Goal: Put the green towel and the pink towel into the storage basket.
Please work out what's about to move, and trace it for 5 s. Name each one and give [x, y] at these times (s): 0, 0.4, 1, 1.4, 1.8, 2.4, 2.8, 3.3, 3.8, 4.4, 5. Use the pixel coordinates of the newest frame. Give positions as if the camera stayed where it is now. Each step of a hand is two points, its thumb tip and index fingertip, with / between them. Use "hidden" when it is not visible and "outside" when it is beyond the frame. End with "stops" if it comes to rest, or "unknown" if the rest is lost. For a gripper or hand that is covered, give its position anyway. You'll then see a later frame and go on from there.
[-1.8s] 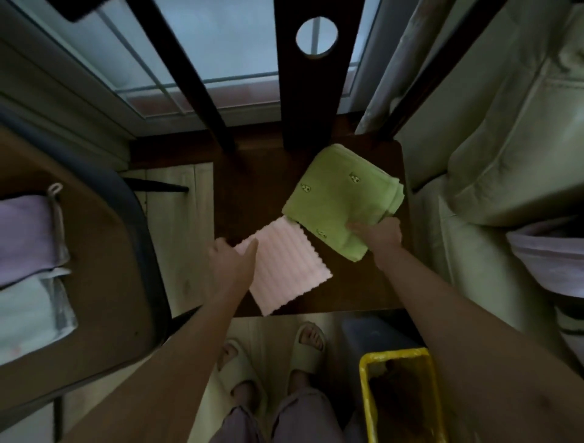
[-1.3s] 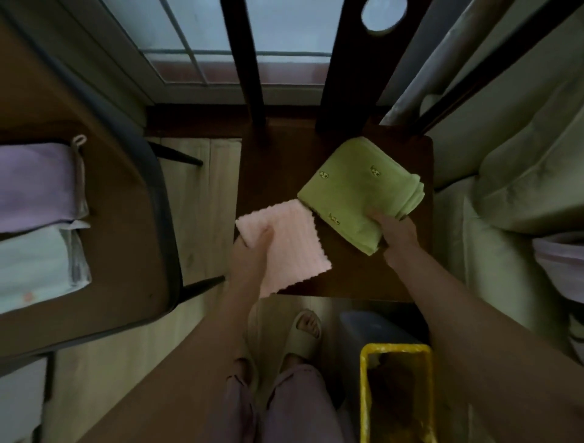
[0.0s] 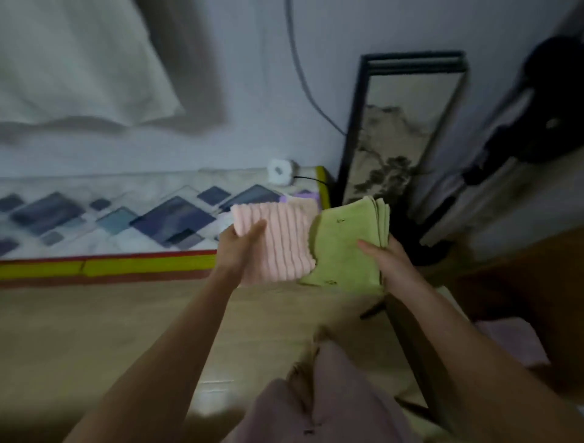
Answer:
green folded towel: [349, 245] [148, 201] outside outside outside outside outside hidden hidden hidden hidden
pale pink ribbed towel: [275, 242] [91, 253] outside outside outside outside outside hidden hidden hidden hidden
left hand: [262, 222]/[255, 221] [54, 242]/[45, 247] outside outside outside outside unknown
right hand: [356, 240]/[359, 230] [141, 182]/[145, 185] outside outside outside outside outside unknown

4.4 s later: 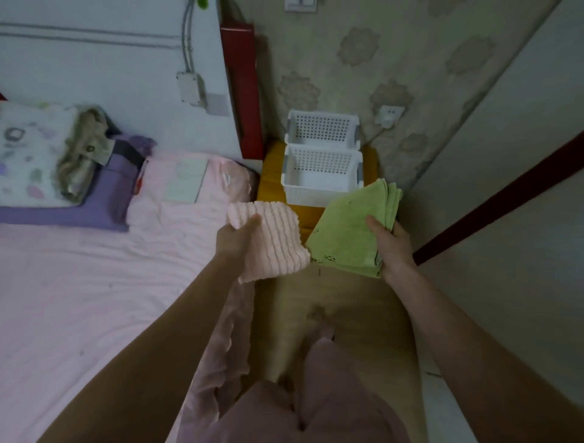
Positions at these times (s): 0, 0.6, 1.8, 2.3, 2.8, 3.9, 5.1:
green folded towel: [354, 230] [259, 165] [302, 155] [321, 175] [319, 181] [320, 176] [320, 176]
pale pink ribbed towel: [269, 239] [224, 180] [214, 202] stops
left hand: [255, 213]/[245, 221] [212, 166]/[211, 180] [287, 143]/[283, 155] [304, 164]/[300, 172] [303, 173]/[299, 176] [313, 195]/[313, 170] [226, 160]/[217, 160]
right hand: [366, 216]/[367, 213] [259, 156]/[259, 154] [312, 140]/[318, 150] [338, 161]/[343, 172] [335, 176]/[343, 174] [321, 196]/[326, 171] [258, 152]/[260, 154]

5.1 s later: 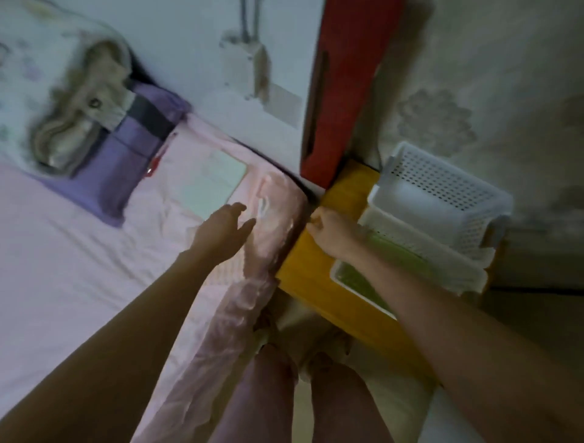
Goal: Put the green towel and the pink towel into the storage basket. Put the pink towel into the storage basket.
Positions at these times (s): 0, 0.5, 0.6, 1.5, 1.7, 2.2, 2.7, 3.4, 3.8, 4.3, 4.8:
pale pink ribbed towel: [226, 267] [214, 254] [216, 252] [348, 246] [407, 275] [384, 269] [387, 272] [387, 272] [387, 272] [387, 272] hidden
left hand: [253, 218]/[243, 205] [182, 239]/[176, 244] [186, 240]/[183, 245] [335, 217]/[329, 216] [399, 250]/[386, 244] [370, 253]/[364, 253] [381, 244]/[376, 235] [354, 235]/[350, 234] [330, 259]/[322, 260] outside unknown
right hand: [309, 221]/[312, 218] [227, 235]/[242, 230] [224, 239]/[241, 228] [375, 236]/[379, 239] [432, 271]/[432, 271] [408, 270]/[411, 269] [420, 265]/[420, 263] [357, 282]/[367, 248] [383, 272]/[384, 249] [159, 367]/[163, 337] outside

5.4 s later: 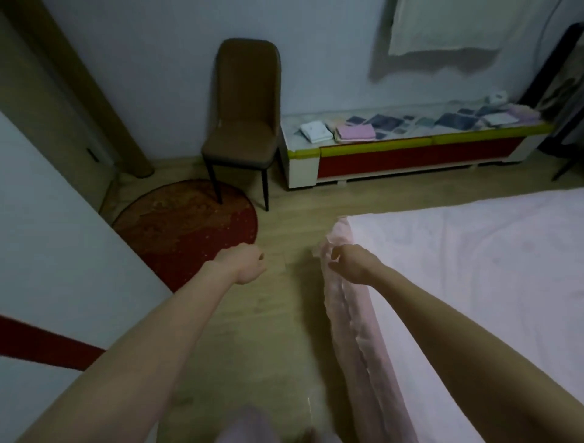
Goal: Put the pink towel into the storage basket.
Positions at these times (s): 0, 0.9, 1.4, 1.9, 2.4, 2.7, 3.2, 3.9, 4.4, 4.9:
bright pink folded towel: [356, 132] [356, 132] [356, 132] [356, 132] [354, 134] [355, 137] [364, 114] [398, 101] [353, 148] [291, 233]
left hand: [268, 262]/[263, 260] [297, 109]/[294, 113] [329, 95]/[325, 98] [342, 104]/[334, 108] [343, 128]/[333, 135] [344, 128]/[338, 138] [355, 104]/[352, 110] [403, 87]/[398, 95] [379, 136]/[371, 145] [323, 233]/[326, 253]
right hand: [331, 262]/[332, 260] [328, 120]/[331, 124] [358, 108]/[360, 113] [369, 107]/[374, 109] [362, 127]/[372, 133] [362, 131]/[368, 136] [371, 110]/[374, 117] [412, 95]/[411, 104] [352, 148]/[348, 159] [269, 239]/[260, 244]

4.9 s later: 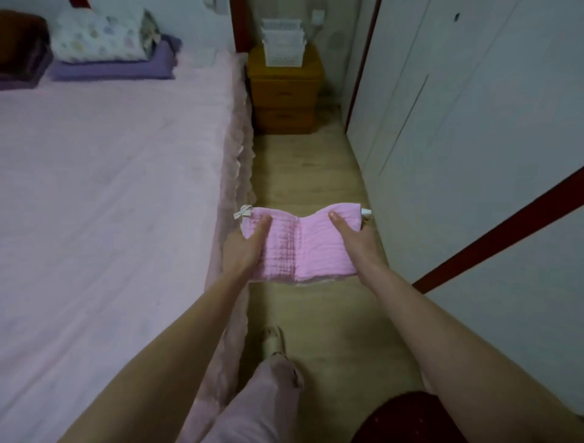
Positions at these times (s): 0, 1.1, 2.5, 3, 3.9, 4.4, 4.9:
bright pink folded towel: [301, 245] [312, 31] [284, 28] stops
left hand: [267, 212]/[263, 225] [295, 17]/[286, 35] [275, 23]/[272, 31] [276, 24]/[269, 22] [280, 42]/[274, 39] [262, 25]/[265, 33] [263, 27]/[262, 34]
right hand: [330, 213]/[338, 220] [321, 13]/[329, 35] [290, 24]/[295, 31] [291, 25]/[297, 22] [285, 47]/[287, 40] [268, 32]/[269, 35] [265, 46]/[268, 38]

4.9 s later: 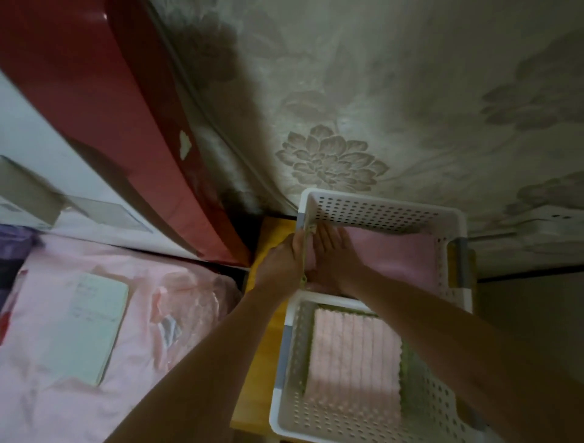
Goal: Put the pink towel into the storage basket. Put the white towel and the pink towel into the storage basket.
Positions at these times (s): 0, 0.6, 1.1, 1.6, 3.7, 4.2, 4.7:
left hand: [299, 236]/[296, 233] [384, 242]/[386, 212] [367, 249]/[364, 208] [358, 249]/[350, 210] unknown
right hand: [299, 272]/[315, 223] [388, 256]/[424, 229] [384, 261]/[418, 245] [369, 283]/[401, 268] unknown

